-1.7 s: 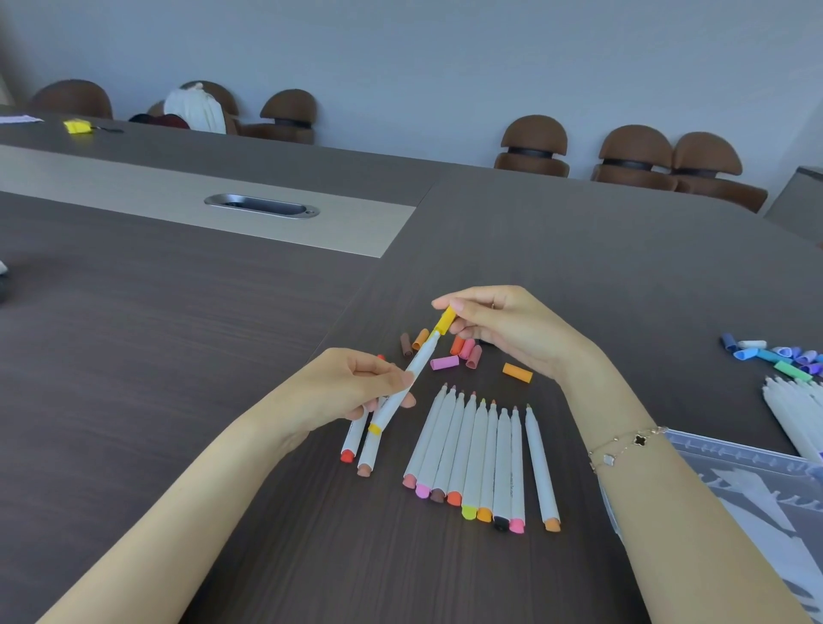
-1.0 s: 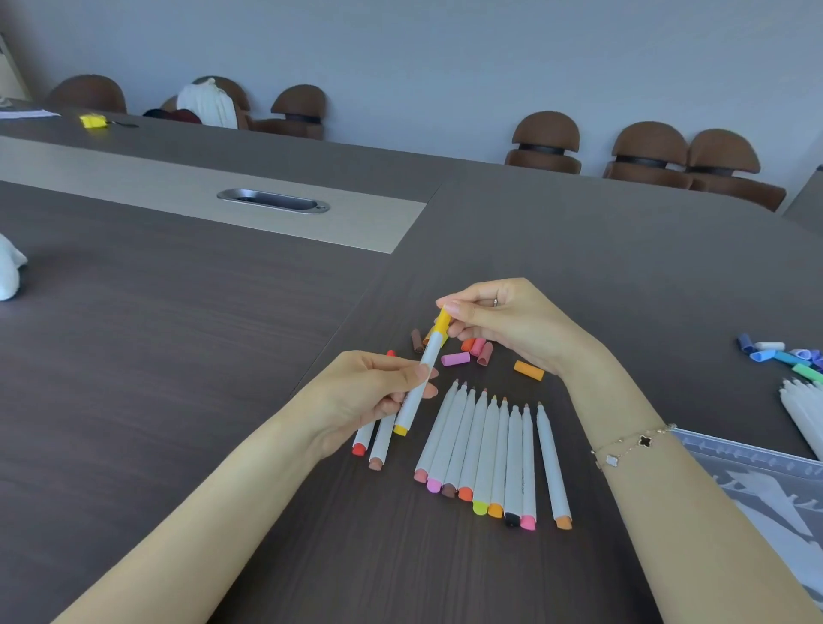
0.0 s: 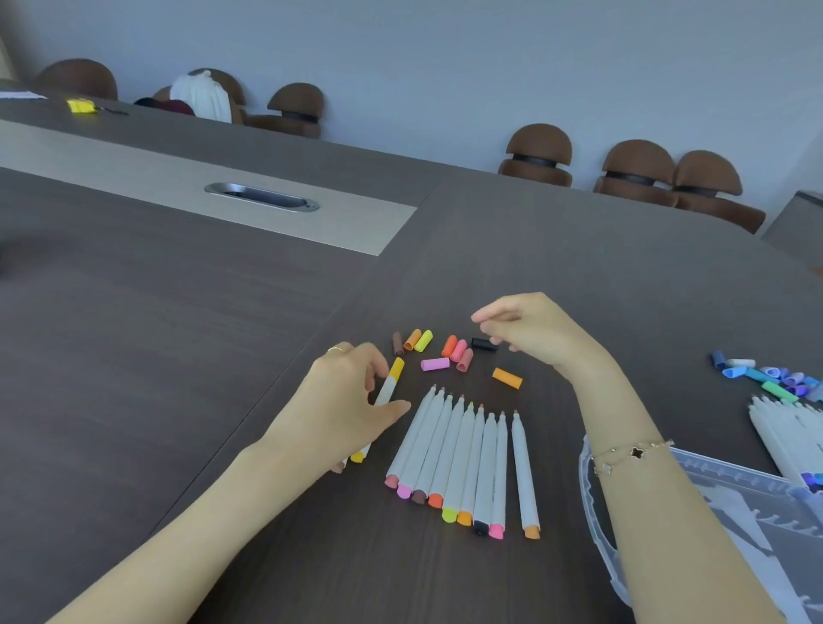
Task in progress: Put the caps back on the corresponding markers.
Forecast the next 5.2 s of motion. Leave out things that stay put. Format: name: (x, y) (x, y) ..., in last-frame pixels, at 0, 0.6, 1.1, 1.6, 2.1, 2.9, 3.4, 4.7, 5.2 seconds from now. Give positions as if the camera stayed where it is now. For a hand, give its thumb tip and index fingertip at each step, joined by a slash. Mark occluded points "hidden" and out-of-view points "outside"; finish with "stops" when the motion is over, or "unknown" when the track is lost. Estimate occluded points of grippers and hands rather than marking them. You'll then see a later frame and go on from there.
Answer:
white marker with salmon end: (411, 436) (408, 427) (386, 371) (397, 376) (394, 381) (389, 393) (388, 433) (393, 466) (393, 466)
salmon cap: (464, 360) (463, 364) (452, 340) (440, 313) (426, 328) (418, 339) (409, 378) stops
white marker with light pink end: (423, 443) (423, 443) (423, 443) (423, 443) (423, 443) (423, 443) (423, 443) (412, 399) (413, 393)
light pink cap: (435, 364) (435, 364) (435, 364) (435, 364) (435, 364) (435, 364) (434, 364) (473, 335) (466, 324)
left hand: (413, 393)/(390, 371) (416, 419)/(404, 424) (394, 355)/(391, 373) (409, 370)/(408, 383) (404, 365)/(409, 389) (401, 363)/(404, 389) (407, 398)/(385, 394) (418, 381)/(414, 401) (422, 375)/(426, 386)
right hand: (490, 319)/(472, 321) (453, 353)/(456, 358) (446, 359)/(454, 355) (441, 307)/(438, 296) (427, 310)/(422, 319) (418, 324)/(415, 326) (440, 353)/(431, 346) (476, 339)/(472, 334) (472, 311)/(453, 324)

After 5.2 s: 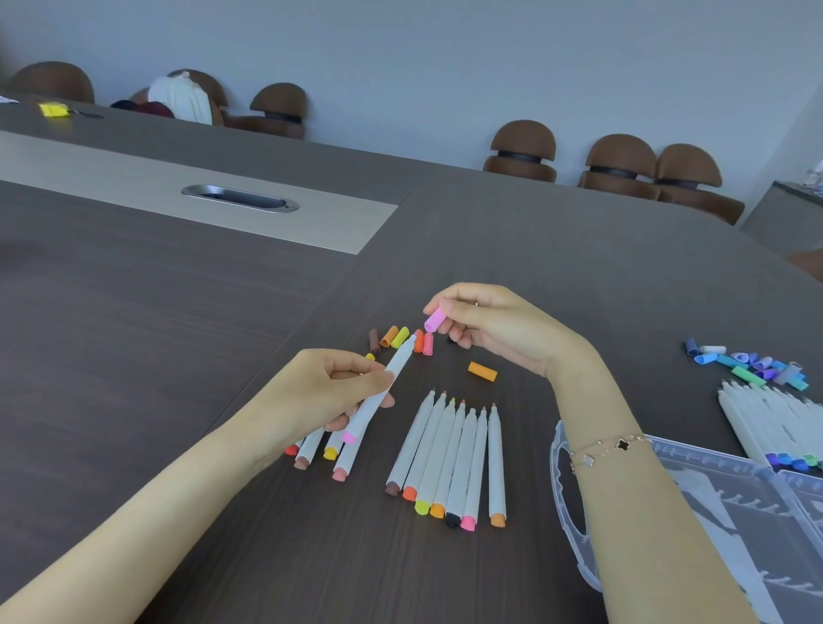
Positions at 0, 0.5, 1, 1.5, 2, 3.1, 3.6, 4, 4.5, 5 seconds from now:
white marker with light pink end: (381, 389) (379, 393) (375, 392) (366, 431) hidden (351, 467) stops
light pink cap: (436, 319) (414, 335) (408, 336) (384, 376) stops
white marker with dark brown end: (411, 444) (411, 444) (411, 444) (411, 444) (415, 431) (396, 429) (399, 386) (398, 383) (388, 391) (391, 420)
dark brown cap: (373, 340) (373, 340) (373, 340) (373, 340) (373, 340) (398, 339) (440, 321) (435, 332) (414, 333) (407, 382)
left hand: (392, 370)/(397, 381) (392, 366)/(404, 378) (390, 367)/(392, 383) (397, 400)/(390, 377) (422, 425)/(407, 424) (397, 426)/(391, 431) (394, 387)/(392, 400) (392, 384)/(391, 393) (396, 364)/(414, 383) (406, 408)/(398, 401)
right hand: (443, 306)/(425, 319) (413, 314)/(399, 333) (417, 301)/(398, 315) (469, 318)/(448, 329) (433, 321)/(414, 314) (401, 337)/(394, 333) (442, 307)/(434, 305) (434, 317)/(429, 323) (406, 314)/(407, 326) (489, 320)/(477, 331)

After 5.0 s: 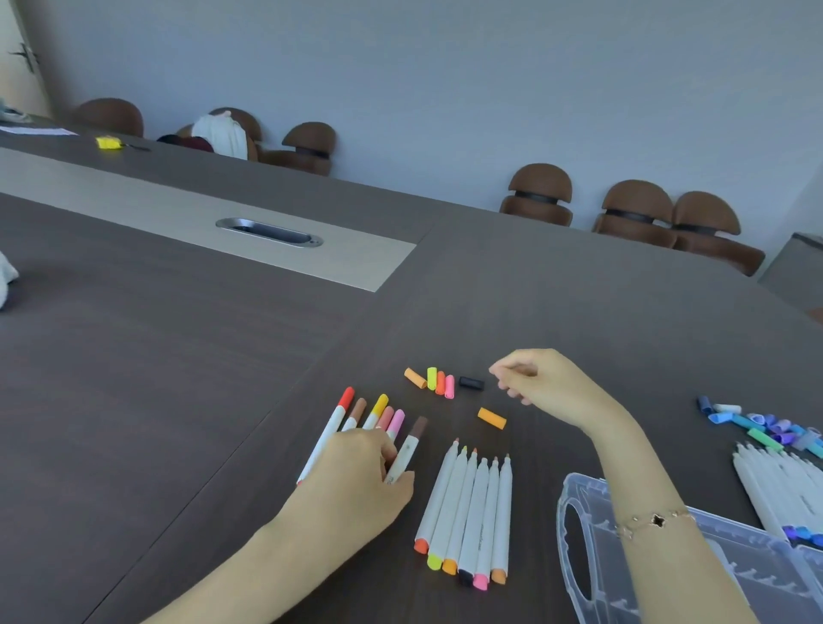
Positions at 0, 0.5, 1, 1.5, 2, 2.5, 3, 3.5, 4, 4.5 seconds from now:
white marker with dark brown end: (400, 463) (391, 479) (381, 496) (369, 516) (369, 516) (369, 516) (369, 516) hidden hidden hidden
white marker with red-orange end: (438, 497) (443, 500) (419, 493) (425, 471) (420, 449) (425, 455) (423, 454) (426, 449) (417, 470) hidden
red-orange cap: (440, 382) (440, 382) (444, 383) (484, 357) (486, 391) (472, 397) (458, 397) (448, 394) (431, 432) (429, 430)
left hand: (415, 453)/(407, 444) (454, 478)/(447, 477) (435, 490)/(425, 485) (432, 457)/(432, 481) (424, 439)/(428, 453) (426, 440)/(429, 458) (433, 438)/(438, 445) (432, 434)/(436, 444) (454, 469)/(444, 463) (475, 487)/(461, 492)
right hand: (500, 368)/(488, 378) (474, 378)/(470, 363) (439, 394)/(443, 366) (469, 369)/(472, 352) (490, 387)/(464, 397) (471, 397)/(446, 399) (461, 381)/(439, 397) (450, 374)/(430, 386) (475, 383)/(463, 372) (433, 386)/(426, 364)

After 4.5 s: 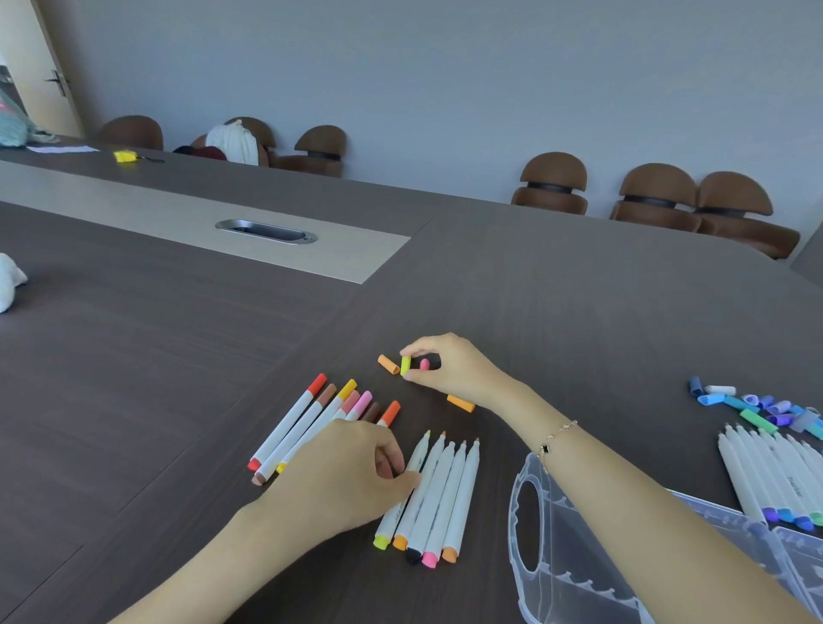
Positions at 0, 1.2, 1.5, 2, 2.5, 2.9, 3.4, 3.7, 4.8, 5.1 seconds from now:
white marker with lime end: (404, 491) (375, 435) (373, 440) (369, 447) (376, 449) (370, 469) hidden hidden (350, 494) (350, 494)
lime cap: (405, 365) (430, 368) (424, 373) (406, 385) (408, 404) (396, 423) stops
white marker with orange end: (422, 491) (422, 491) (422, 491) (422, 491) (422, 491) (422, 491) (421, 490) (427, 471) (391, 430) (385, 431)
orange cap: (460, 403) (460, 403) (460, 403) (460, 403) (460, 403) (460, 403) (458, 400) (457, 396) (451, 364) (452, 377)
left hand: (427, 465)/(411, 470) (384, 419)/(385, 429) (387, 421)/(390, 430) (386, 422)/(393, 422) (399, 433)/(389, 427) (393, 438)/(390, 424) (438, 463)/(423, 469) (435, 463)/(416, 463) (393, 424)/(384, 433) (389, 420)/(383, 432)
right hand: (405, 371)/(400, 350) (439, 352)/(433, 354) (431, 356)/(426, 358) (406, 361)/(404, 373) (483, 339)/(461, 341) (475, 373)/(462, 376) (455, 397)/(455, 397) (457, 393)/(457, 393) (462, 354)/(445, 351) (461, 367)/(432, 376)

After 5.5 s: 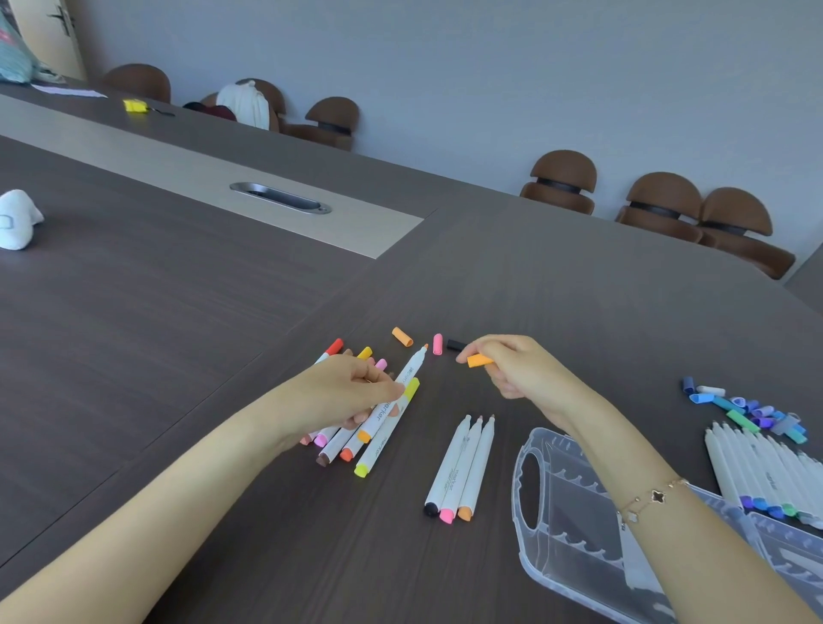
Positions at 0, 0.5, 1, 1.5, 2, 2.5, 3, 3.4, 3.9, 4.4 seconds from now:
white marker with orange end: (393, 392) (400, 400) (404, 401) (401, 402) (410, 425) (409, 416) (398, 430) (389, 442) (376, 459) (376, 459)
orange cap: (480, 360) (480, 353) (445, 350) (437, 363) (435, 371) (427, 390) stops
white marker with black end: (450, 466) (450, 466) (450, 466) (450, 466) (450, 466) (450, 466) (450, 462) (441, 427) (420, 410) (413, 408)
black cap: (455, 345) (455, 345) hidden hidden hidden (455, 345) (469, 353) (483, 349) (460, 356) (449, 356)
left hand: (402, 384)/(395, 404) (413, 383)/(414, 404) (420, 384)/(417, 415) (420, 377)/(422, 401) (426, 393)/(423, 412) (427, 409)/(427, 403) (471, 436)/(454, 437) (453, 418)/(441, 427) (426, 389)/(421, 415) (423, 385)/(432, 398)
right hand: (488, 348)/(457, 363) (479, 335)/(470, 332) (452, 334)/(440, 337) (439, 336)/(430, 356) (430, 343)/(429, 365) (470, 348)/(464, 352) (470, 353)/(467, 349) (491, 342)/(472, 348) (466, 345)/(460, 352) (447, 338)/(449, 352)

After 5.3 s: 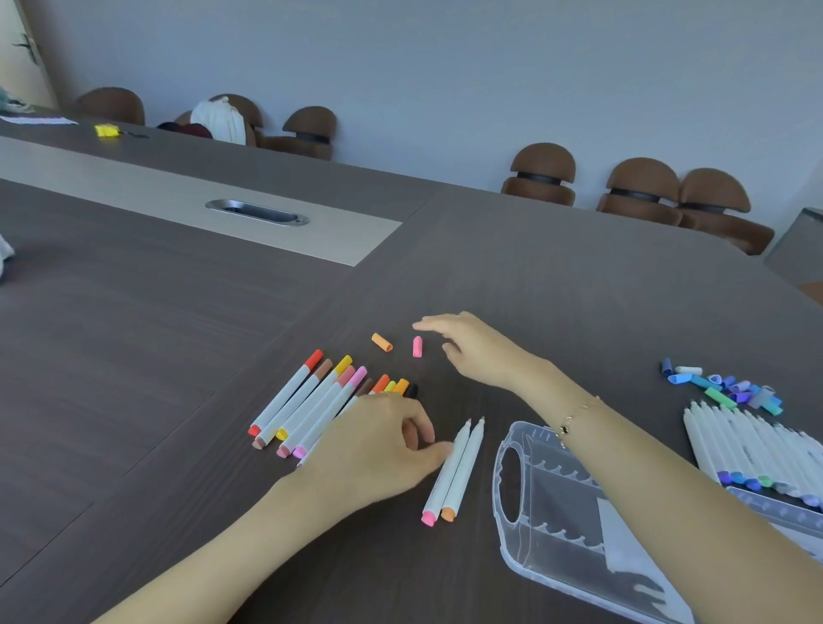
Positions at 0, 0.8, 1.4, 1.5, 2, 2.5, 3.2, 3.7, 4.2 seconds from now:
white marker with hot pink end: (447, 473) (443, 442) (420, 407) (415, 408) (399, 411) (444, 411) (412, 425) stops
hot pink cap: (417, 346) (454, 343) (451, 352) (446, 357) (438, 363) (462, 363) (442, 388) stops
white marker with pale orange end: (464, 470) (464, 470) (464, 470) (464, 470) (464, 470) (464, 470) (423, 431) (336, 354) (378, 377)
pale orange cap: (382, 341) (382, 341) (382, 341) (382, 341) (382, 341) (382, 341) (382, 341) (377, 342) (442, 324)
left hand: (453, 434)/(438, 439) (449, 448)/(442, 450) (426, 411)/(420, 418) (424, 409)/(418, 413) (410, 408)/(415, 409) (463, 436)/(460, 410) (410, 440)/(406, 434) (336, 361)/(325, 365) (375, 384)/(368, 389)
right hand: (448, 345)/(415, 325) (453, 337)/(448, 328) (456, 334)/(446, 336) (451, 338)/(441, 340) (442, 344)/(434, 356) (461, 350)/(453, 358) (442, 342)/(433, 346) (373, 344)/(374, 339) (447, 318)/(431, 310)

